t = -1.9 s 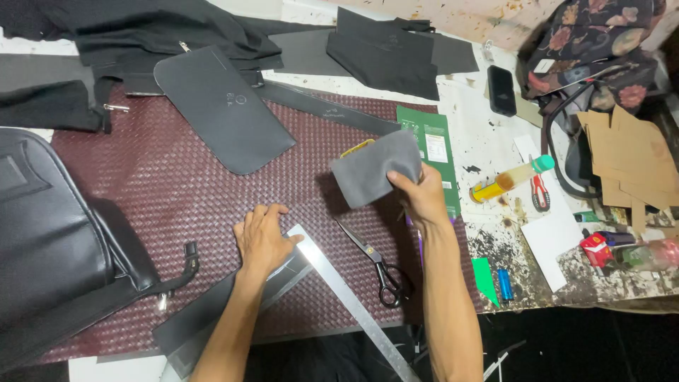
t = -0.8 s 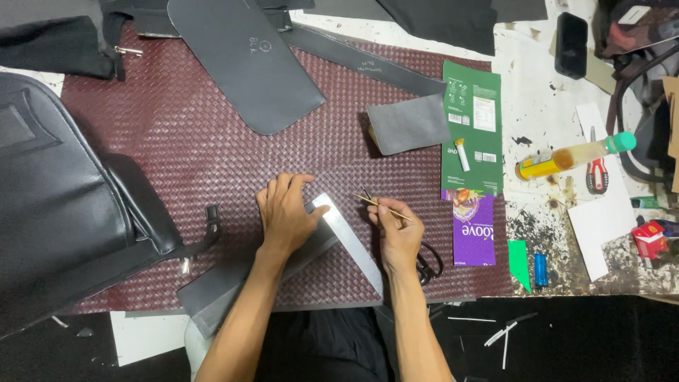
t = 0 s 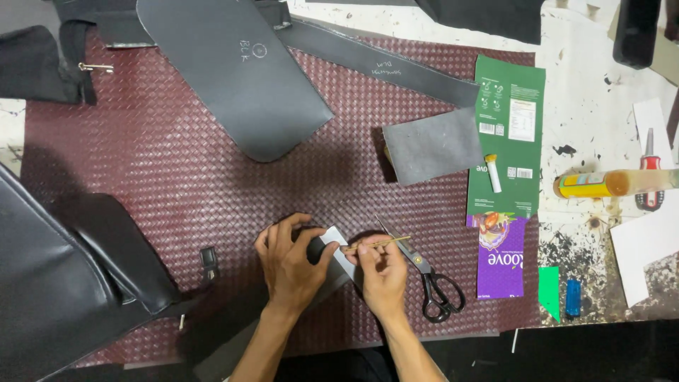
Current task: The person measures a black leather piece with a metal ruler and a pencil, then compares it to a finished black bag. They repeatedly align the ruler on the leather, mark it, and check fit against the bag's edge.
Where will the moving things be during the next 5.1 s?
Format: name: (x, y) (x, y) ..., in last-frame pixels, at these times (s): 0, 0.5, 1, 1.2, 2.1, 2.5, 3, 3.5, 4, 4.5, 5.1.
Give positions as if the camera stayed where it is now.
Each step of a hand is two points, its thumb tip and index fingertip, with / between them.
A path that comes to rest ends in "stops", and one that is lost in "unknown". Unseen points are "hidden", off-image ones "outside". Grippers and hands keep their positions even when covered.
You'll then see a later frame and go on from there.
metal ruler: (366, 294) (367, 290) (368, 288) (368, 288) (368, 291) (380, 305) (384, 304) (405, 314) (413, 318) (451, 327) (411, 330)
thin gold marking pencil: (382, 242) (383, 239) (383, 239) (383, 239) (382, 238) (396, 273) hidden hidden hidden hidden hidden
black and grey rectangular leather piece: (249, 313) (249, 312) (250, 311) (250, 310) (249, 311) (249, 314) (269, 304) (277, 300) (302, 302) (359, 227) (276, 314)
left hand: (335, 240)/(323, 233) (336, 240)/(321, 232) (337, 239)/(323, 231) (337, 240)/(323, 231) (334, 239)/(324, 230) (331, 240)/(326, 230) (308, 283)/(294, 249) (311, 279)/(298, 250) (311, 273)/(323, 254) (379, 317)/(364, 309) (330, 309)/(330, 274)
right hand: (363, 247)/(362, 245) (364, 239)/(365, 238) (363, 239)/(363, 238) (363, 239)/(363, 238) (354, 242)/(358, 238) (382, 287)/(391, 276) (367, 298)/(389, 296) (394, 292)/(397, 307) (412, 291)/(401, 313) (450, 304)/(442, 333) (391, 306)/(400, 331)

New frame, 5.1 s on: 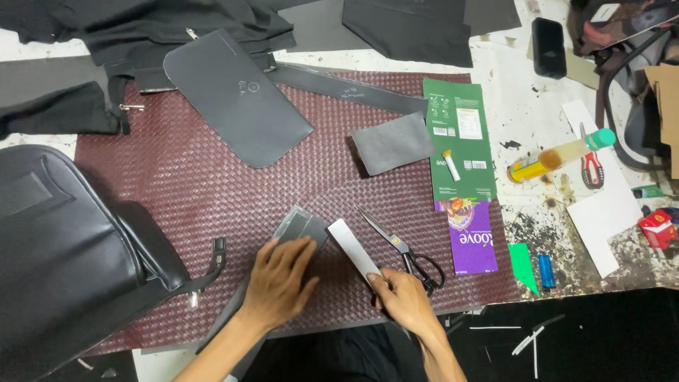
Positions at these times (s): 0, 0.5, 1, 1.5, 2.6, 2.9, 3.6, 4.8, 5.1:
metal ruler: (390, 295) (411, 308) (399, 310) (391, 298) (426, 295) (431, 293) (431, 290) stops
black and grey rectangular leather piece: (271, 281) (259, 291) (255, 292) (254, 287) (263, 280) (263, 277) (261, 274) (259, 267) (260, 267)
black-handled scissors: (403, 248) (403, 248) (397, 245) (426, 220) stops
left hand: (317, 277)/(313, 244) (307, 260)/(319, 238) (305, 264)/(316, 238) (305, 263)/(316, 238) (324, 250)/(327, 226) (316, 250)/(326, 228) (305, 257)/(323, 228) stops
right hand: (370, 276)/(381, 298) (351, 270)/(372, 281) (391, 256)/(405, 240) (359, 295)/(375, 268) (436, 316)/(435, 297) (436, 313)/(439, 294) (452, 320)/(452, 303) stops

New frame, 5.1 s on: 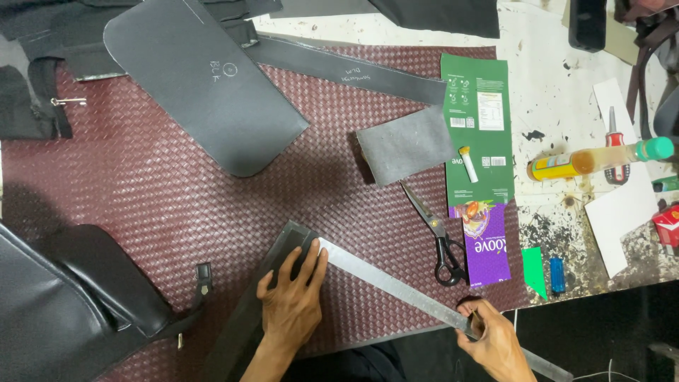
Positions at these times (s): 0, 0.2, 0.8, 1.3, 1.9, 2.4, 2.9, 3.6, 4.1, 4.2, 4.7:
metal ruler: (443, 312) (444, 312) (434, 311) (429, 308) (430, 309) (449, 323) (444, 316) (437, 307) (415, 285) (413, 285) (403, 283)
thin gold marking pencil: hidden hidden (387, 245) (348, 233) (350, 233) (415, 258) (432, 301) (413, 295) (339, 264) (340, 262) hidden
black and grey rectangular leather piece: (253, 306) (253, 305) (250, 308) (249, 309) (248, 307) (247, 313) (248, 324) (254, 336) (233, 342) (245, 340) (298, 317)
left hand: (303, 283)/(323, 250) (306, 282)/(323, 250) (304, 286)/(322, 252) (306, 285)/(321, 251) (307, 284)/(321, 251) (306, 280)/(320, 255) (313, 283)/(307, 252) (259, 281)/(257, 262) (142, 341)/(124, 312) (149, 348)/(128, 309) (208, 336)/(196, 297)
right hand: (458, 331)/(460, 315) (459, 331)/(460, 316) (393, 236)/(357, 238) (330, 235)/(327, 233) (330, 236)/(325, 236) (412, 249)/(389, 262) (411, 311)/(423, 290) (410, 294)/(415, 261) (342, 261)/(332, 240) (341, 264)/(333, 241) (412, 295)/(414, 308)

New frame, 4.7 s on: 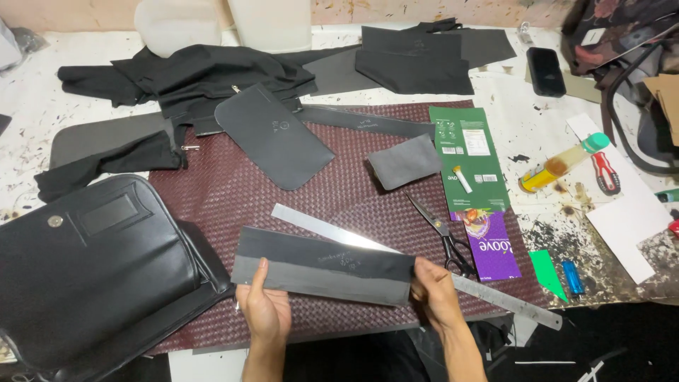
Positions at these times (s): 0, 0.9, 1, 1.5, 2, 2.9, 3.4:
black and grey rectangular leather piece: (325, 267) (329, 282) (328, 283) (331, 270) (277, 120) (265, 137) (274, 142)
rounded black leather panel: (274, 138) (274, 138) (274, 138) (274, 138) (274, 138) (250, 157) (275, 112)
left hand: (264, 260)/(257, 242) (271, 285)/(265, 278) (270, 285)/(264, 281) (238, 293)/(251, 272) (279, 287)/(288, 270) (293, 281)/(304, 282) (296, 280)/(305, 284)
right hand: (416, 264)/(419, 278) (406, 268)/(405, 277) (404, 270)/(404, 277) (407, 278)/(404, 271) (320, 152)/(337, 138) (286, 167)/(302, 160) (312, 141)/(319, 130)

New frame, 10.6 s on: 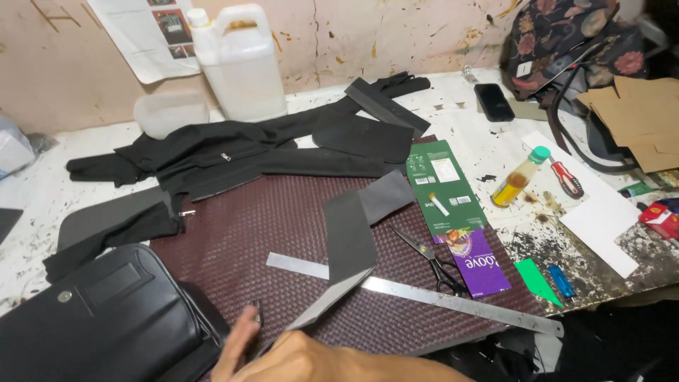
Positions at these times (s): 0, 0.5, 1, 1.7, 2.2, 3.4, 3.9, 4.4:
metal ruler: (408, 294) (408, 294) (408, 294) (408, 294) (408, 294) (436, 313) (394, 328) (364, 330)
thin gold marking pencil: hidden hidden hidden (447, 287) (347, 231) (350, 224) stops
long three-panel black leather strip: (342, 265) (327, 289) (309, 317) (374, 293) (372, 291) (376, 281) (371, 273) (373, 273)
black leather bag: (101, 318) (101, 318) (101, 318) (101, 318) (101, 318) (101, 318) (101, 318) (126, 335)
right hand: (259, 367)/(249, 380) (350, 310)/(339, 328) (407, 289)/(412, 281) (435, 289)/(438, 302) (353, 240)/(349, 223) (504, 347)/(494, 322) (488, 373)/outside (433, 375)/(434, 368)

